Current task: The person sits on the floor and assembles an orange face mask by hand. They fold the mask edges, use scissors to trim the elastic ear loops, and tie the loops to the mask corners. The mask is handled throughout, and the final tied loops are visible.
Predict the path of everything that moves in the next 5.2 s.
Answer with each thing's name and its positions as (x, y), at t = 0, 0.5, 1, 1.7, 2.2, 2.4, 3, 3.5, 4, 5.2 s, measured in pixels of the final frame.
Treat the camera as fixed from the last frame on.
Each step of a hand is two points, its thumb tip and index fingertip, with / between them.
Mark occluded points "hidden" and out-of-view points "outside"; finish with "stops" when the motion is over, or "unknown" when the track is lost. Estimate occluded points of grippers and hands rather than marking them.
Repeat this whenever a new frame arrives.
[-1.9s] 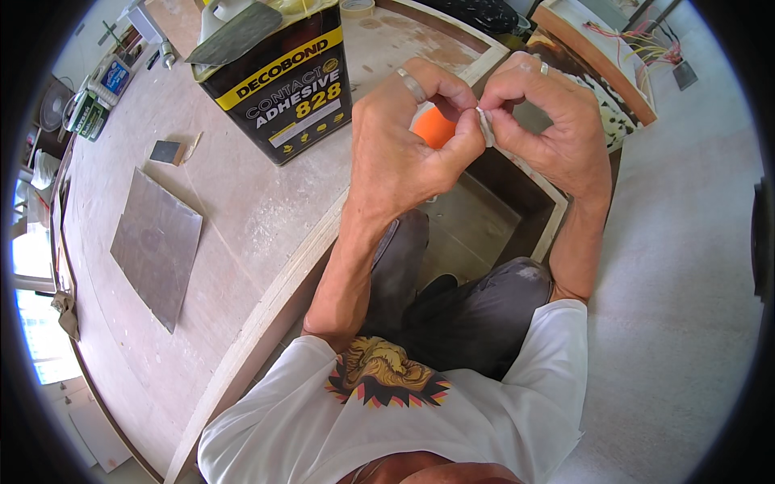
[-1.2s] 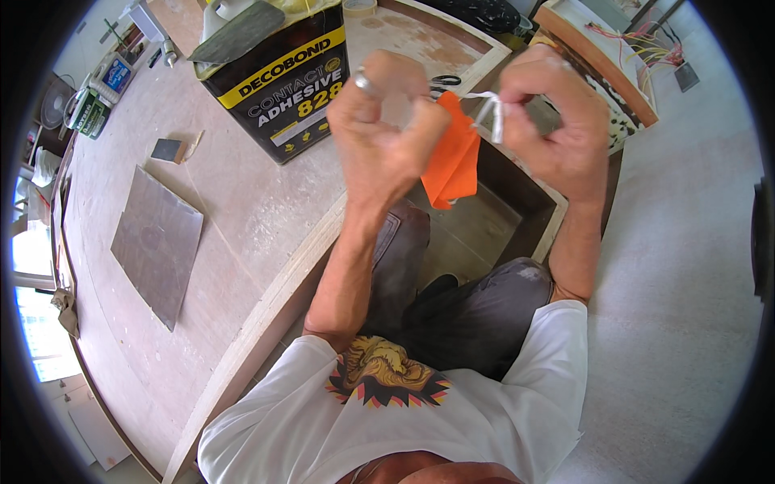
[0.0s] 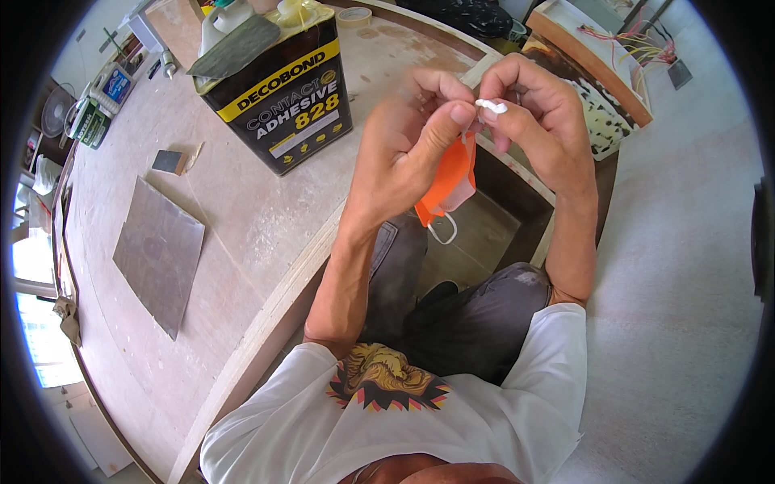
orange face mask with white ear loops: (448, 178) (459, 174) (446, 176) (446, 176) (453, 177) (459, 168) (459, 169) (452, 172) (448, 205) (429, 137)
left hand: (472, 101)/(469, 104) (452, 89)/(466, 97) (430, 80)/(446, 88) (445, 83)/(456, 92) (451, 85)/(463, 93) (448, 87)/(459, 88) (459, 115)/(444, 99) (469, 114)/(461, 96) (462, 107)/(450, 99) (457, 107)/(445, 101)
right hand: (482, 108)/(485, 108) (481, 108)/(483, 108) (479, 105)/(483, 92) (478, 96)/(487, 97) (483, 97)/(486, 99) (492, 100)/(495, 99) (491, 99)/(497, 95) (488, 108)/(488, 99) (480, 110)/(479, 102) (474, 109)/(480, 103)

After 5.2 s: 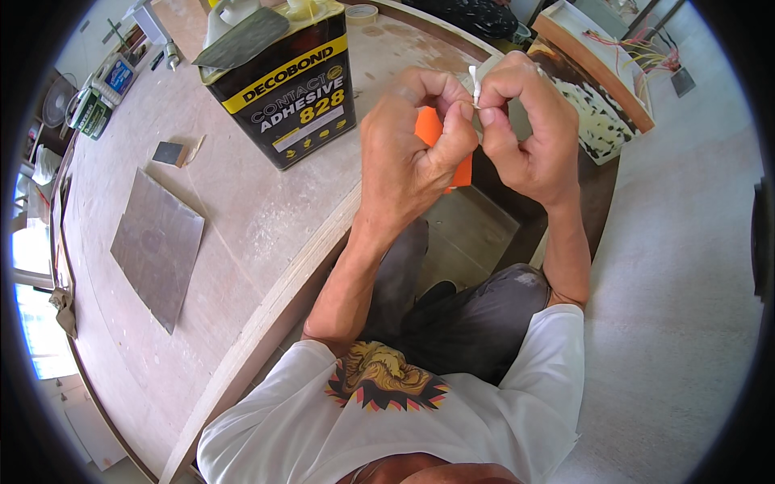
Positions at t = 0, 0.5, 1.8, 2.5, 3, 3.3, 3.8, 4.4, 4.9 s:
orange face mask with white ear loops: (436, 136) (435, 191) (448, 155) (439, 167) (444, 161) (444, 156) (470, 185) (442, 166) (452, 164)
left hand: (465, 106)/(453, 100) (448, 96)/(443, 96) (454, 93)/(452, 93) (441, 82)/(443, 83) (452, 88)/(449, 84) (456, 90)/(454, 85) (474, 110)/(467, 98) (463, 100)/(443, 73) (466, 115)/(445, 77)
right hand: (482, 109)/(488, 104) (481, 122)/(478, 118) (484, 109)/(487, 103) (481, 112)/(482, 105) (475, 108)/(481, 99) (475, 102)/(480, 99) (484, 92)/(484, 95) (478, 96)/(476, 84) (497, 80)/(486, 71)

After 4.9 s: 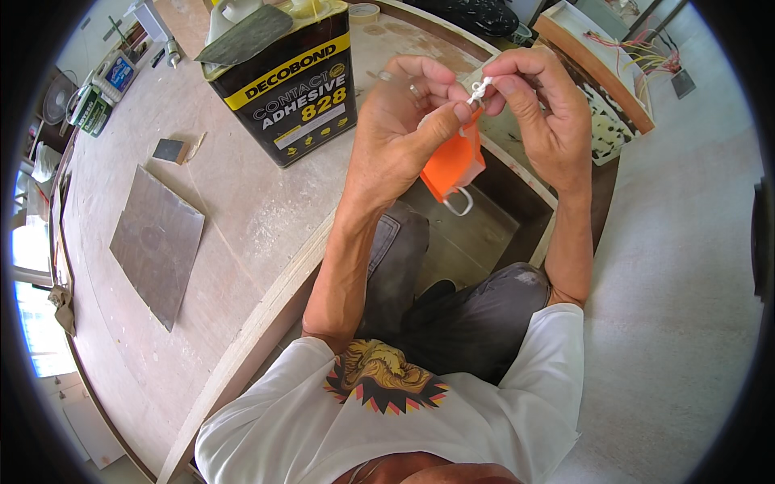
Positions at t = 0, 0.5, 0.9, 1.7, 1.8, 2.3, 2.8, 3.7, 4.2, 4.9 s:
orange face mask with white ear loops: (454, 162) (440, 154) (445, 159) (440, 162) (444, 163) (444, 167) (444, 155) (447, 168) (423, 128) (442, 169)
left hand: (469, 114)/(448, 76) (459, 103)/(437, 73) (458, 104)/(439, 74) (464, 93)/(457, 92) (469, 94)/(463, 91) (456, 89)/(458, 85) (465, 88)/(459, 87) (470, 95)/(463, 90) (467, 94)/(455, 94) (460, 94)/(454, 94)
right hand: (500, 79)/(488, 70) (488, 95)/(478, 79) (484, 99)/(473, 91) (480, 104)/(483, 101) (483, 100)/(484, 100) (484, 92)/(479, 92) (478, 80)/(478, 74) (490, 79)/(491, 68) (478, 86)/(486, 73) (474, 88)/(468, 75)

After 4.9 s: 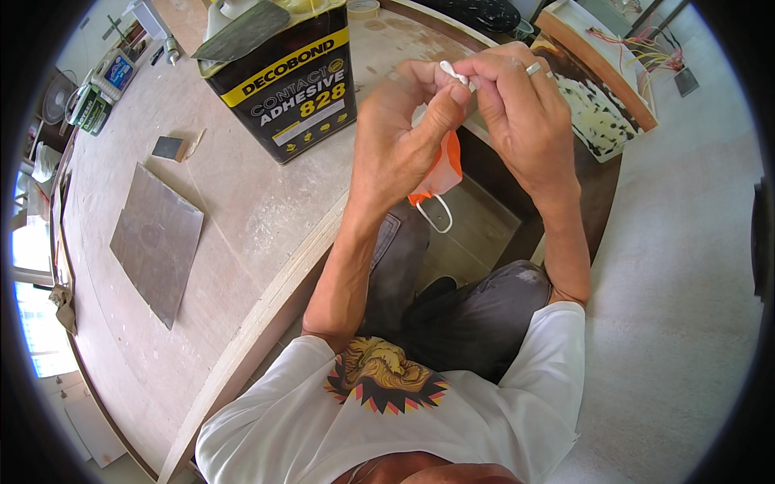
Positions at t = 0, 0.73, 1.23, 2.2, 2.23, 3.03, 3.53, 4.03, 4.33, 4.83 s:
orange face mask with white ear loops: (442, 166) (428, 123) (442, 165) (448, 133) (447, 127) (436, 133) (439, 136) (442, 163) (450, 167) (448, 166)
left hand: (461, 89)/(454, 89) (460, 88)/(453, 87) (464, 93)/(455, 92) (416, 77)/(421, 75) (412, 75)/(418, 75) (425, 67)/(429, 67) (435, 73)/(441, 71) (445, 76)/(445, 81) (445, 75)/(445, 81) (436, 74)/(439, 78)
right hand: (474, 83)/(468, 69) (481, 74)/(469, 87) (473, 73)/(469, 76) (462, 92)/(457, 89) (465, 93)/(457, 89) (466, 80)/(454, 74) (468, 80)/(451, 83) (472, 76)/(465, 87) (483, 78)/(488, 75) (468, 118)/(475, 80)

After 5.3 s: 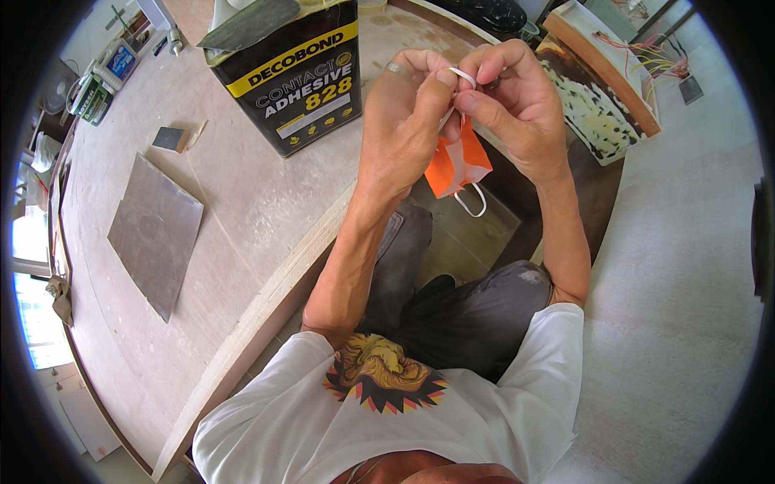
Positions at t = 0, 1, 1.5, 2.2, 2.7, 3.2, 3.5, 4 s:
orange face mask with white ear loops: (457, 162) (448, 151) (447, 146) (445, 142) (444, 142) (443, 145) (449, 148) (446, 161)
left hand: (447, 70)/(449, 77) (441, 68)/(435, 71) (441, 65)/(439, 63) (432, 60)/(436, 62) (440, 65)/(441, 65) (442, 65)/(444, 67) (466, 81)/(453, 67) (465, 92)/(441, 65)
right hand: (464, 96)/(479, 81) (459, 89)/(467, 68) (470, 78)/(457, 61) (485, 68)/(472, 71) (483, 71)/(473, 74) (467, 90)/(466, 81) (488, 74)/(479, 74) (484, 77)/(477, 73)

